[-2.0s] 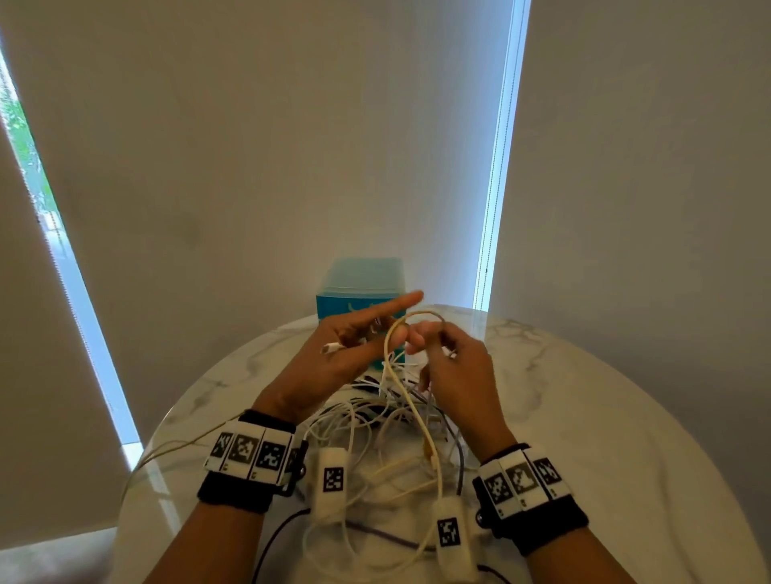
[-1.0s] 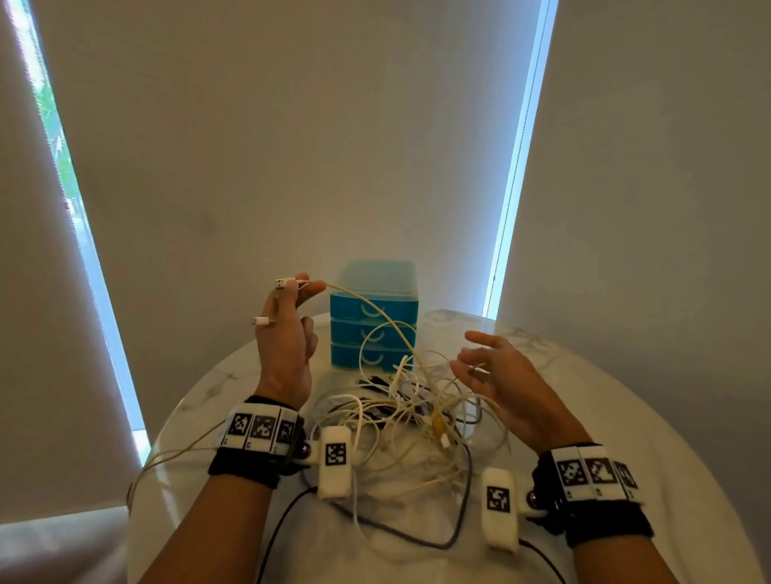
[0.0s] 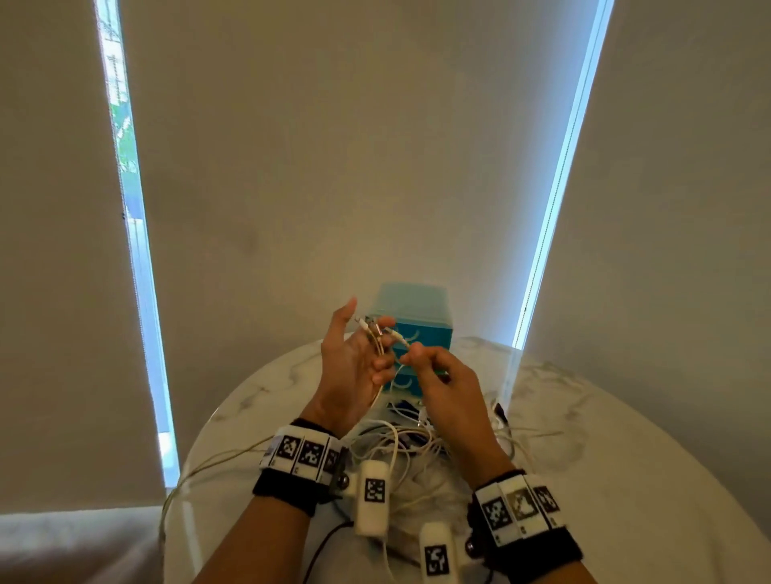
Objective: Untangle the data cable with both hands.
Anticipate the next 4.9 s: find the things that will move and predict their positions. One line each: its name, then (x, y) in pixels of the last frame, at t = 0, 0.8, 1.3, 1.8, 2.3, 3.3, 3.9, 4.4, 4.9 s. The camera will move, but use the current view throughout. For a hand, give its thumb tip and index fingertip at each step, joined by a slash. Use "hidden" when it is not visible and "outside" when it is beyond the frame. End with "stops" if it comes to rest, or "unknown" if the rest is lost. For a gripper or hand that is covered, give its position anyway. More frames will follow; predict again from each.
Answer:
tangled bunch of white data cables: (404, 440) (429, 453) (416, 461) (436, 450) (439, 469) (436, 448) (448, 446) (451, 454) (433, 436)
left hand: (358, 300)/(395, 324) (280, 303)/(310, 317) (259, 291)/(293, 313) (431, 348)/(413, 320) (466, 433)/(473, 429) (416, 326)/(422, 325) (401, 400)/(409, 366) (450, 377)/(445, 373) (417, 331)/(413, 327)
right hand: (421, 343)/(405, 361) (484, 351)/(502, 371) (414, 414)/(426, 424) (450, 292)/(436, 280) (443, 310)/(427, 308) (482, 362)/(470, 364) (586, 355)/(572, 349) (527, 353)/(507, 346) (439, 401)/(449, 386)

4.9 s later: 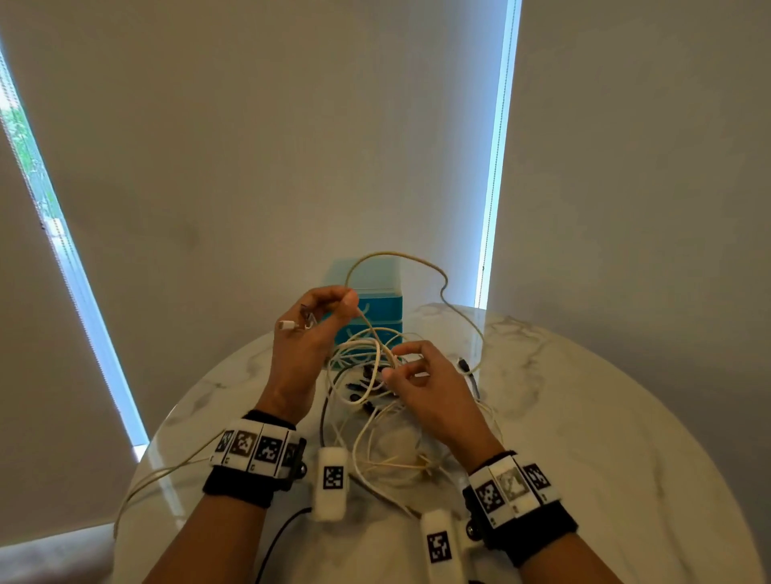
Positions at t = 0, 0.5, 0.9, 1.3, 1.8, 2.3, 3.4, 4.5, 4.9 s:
tangled bunch of white data cables: (379, 403) (389, 426) (399, 414) (395, 418) (402, 427) (402, 438) (375, 422) (380, 448) (383, 449)
left hand: (349, 301)/(348, 299) (394, 357)/(384, 327) (377, 354)/(366, 364) (382, 356)/(370, 370) (389, 351)/(401, 326) (415, 373)/(413, 344) (198, 281)/(212, 305) (369, 374)/(387, 333) (369, 336)/(386, 323)
right hand: (384, 368)/(394, 352) (407, 349)/(409, 344) (463, 326)/(459, 320) (454, 320)/(446, 318) (460, 320)/(452, 314) (463, 318)/(454, 309) (505, 272)/(547, 266) (390, 352)/(396, 343) (396, 343)/(398, 342)

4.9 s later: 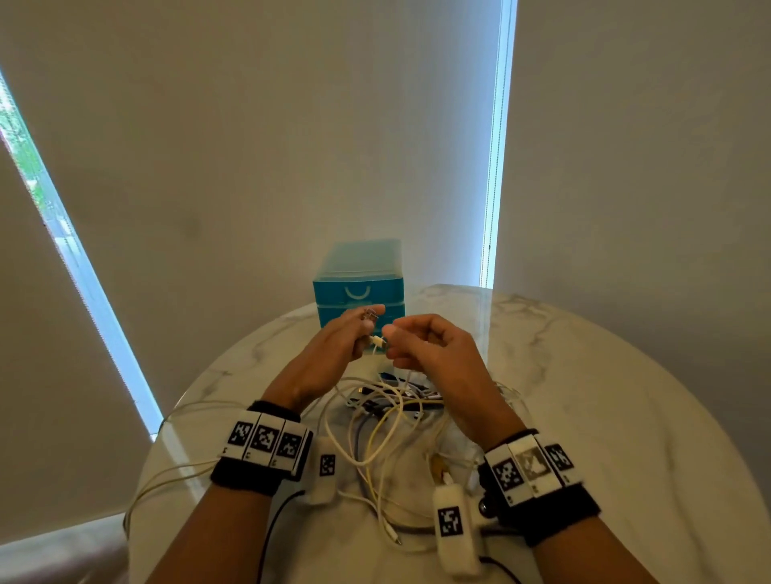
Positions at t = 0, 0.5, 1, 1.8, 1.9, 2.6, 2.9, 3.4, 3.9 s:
tangled bunch of white data cables: (385, 431) (381, 429) (380, 441) (405, 413) (405, 413) (407, 412) (401, 415) (404, 410) (396, 428)
left hand: (368, 320)/(386, 306) (367, 324)/(384, 336) (379, 329)/(386, 348) (385, 320)/(381, 311) (386, 325)/(381, 316) (348, 304)/(375, 297) (382, 311)/(387, 315) (309, 276)/(310, 267) (395, 326)/(407, 303)
right hand: (395, 325)/(398, 324) (398, 336)/(404, 325) (385, 338)/(405, 327) (474, 291)/(477, 295) (484, 287)/(483, 289) (464, 291)/(440, 288) (455, 292)/(425, 296) (456, 332)/(440, 342) (395, 346)/(396, 322)

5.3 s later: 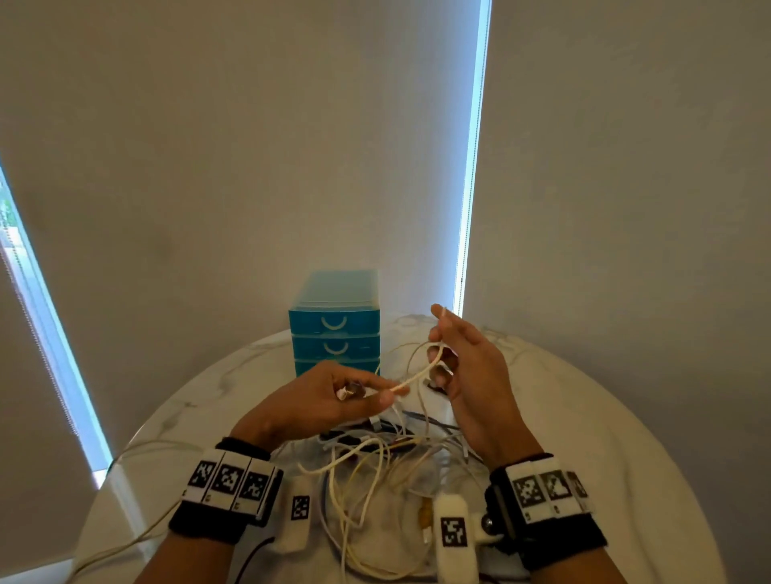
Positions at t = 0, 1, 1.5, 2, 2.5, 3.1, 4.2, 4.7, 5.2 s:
tangled bunch of white data cables: (379, 470) (371, 460) (369, 461) (356, 476) (364, 456) (367, 460) (384, 454) (361, 477) (374, 462)
left hand: (391, 390)/(404, 392) (326, 323)/(338, 328) (296, 294)/(343, 319) (307, 304)/(325, 325) (221, 307)/(230, 316) (337, 319)/(354, 345) (366, 379)/(361, 422) (353, 331)/(351, 375) (362, 349)/(367, 363)
right hand: (443, 322)/(431, 314) (403, 334)/(398, 347) (441, 319)/(415, 330) (339, 391)/(339, 406) (385, 352)/(379, 354) (377, 392)/(376, 380) (448, 326)/(462, 315) (357, 408)/(352, 410) (394, 355)/(403, 353)

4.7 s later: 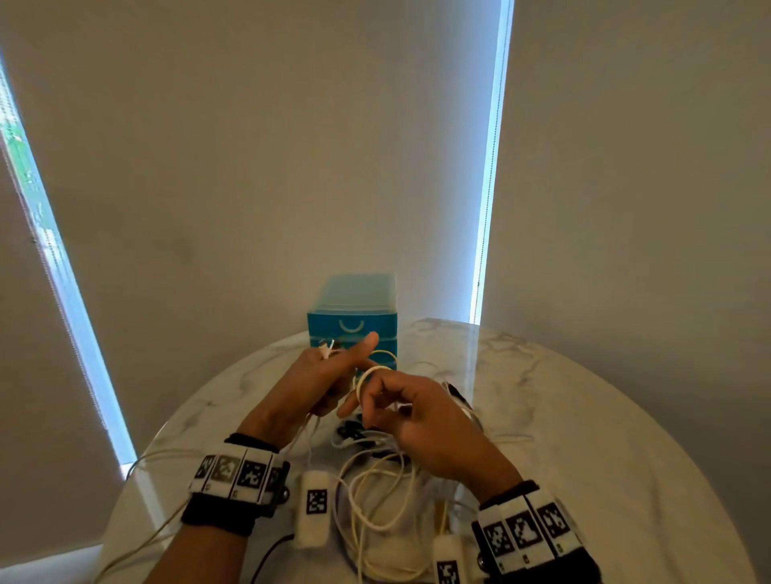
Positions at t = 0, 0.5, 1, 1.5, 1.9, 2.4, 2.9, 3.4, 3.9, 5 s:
tangled bunch of white data cables: (379, 482) (392, 467) (400, 455) (385, 456) (407, 446) (397, 454) (398, 454) (402, 453) (390, 460) (386, 434)
left hand: (373, 335)/(370, 379) (381, 353)/(386, 367) (389, 345)/(415, 377) (373, 338)/(384, 354) (412, 383)/(416, 411) (377, 335)/(403, 376) (391, 366)/(387, 393) (387, 376)/(401, 379) (333, 309)/(368, 324) (249, 319)/(267, 354)
right hand: (375, 412)/(371, 414) (413, 360)/(422, 358) (444, 330)/(442, 320) (396, 364)/(373, 388) (450, 339)/(426, 344) (438, 343)/(413, 353) (448, 340)/(426, 346) (459, 335)/(448, 295) (412, 354)/(386, 348) (342, 225)/(341, 218)

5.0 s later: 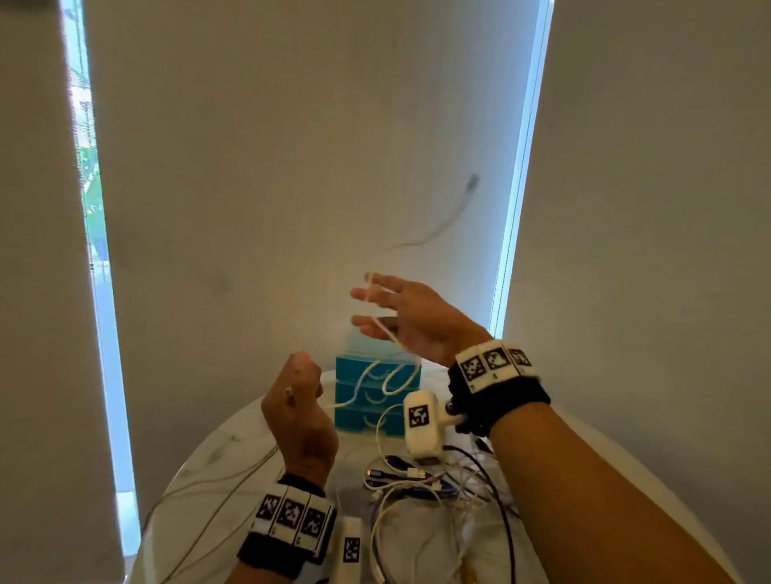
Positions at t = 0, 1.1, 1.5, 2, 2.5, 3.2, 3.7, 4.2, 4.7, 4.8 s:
tangled bunch of white data cables: (416, 488) (419, 518) (419, 529) (423, 528) (419, 521) (412, 524) (425, 519) (417, 527) (416, 509) (417, 509)
left hand: (299, 364)/(310, 398) (399, 398)/(397, 424) (384, 375)/(397, 383) (425, 440)/(432, 449) (364, 353)/(385, 383) (311, 346)/(330, 358) (338, 355)/(356, 372) (406, 389)/(404, 429) (393, 388)/(402, 401) (386, 382)/(397, 395)
right hand: (385, 284)/(383, 276) (463, 404)/(455, 392) (418, 446)/(407, 442) (469, 393)/(435, 411) (427, 421)/(420, 427) (434, 449)/(435, 446) (488, 398)/(482, 381) (406, 442)/(422, 432) (449, 419)/(460, 408) (448, 420)/(464, 407)

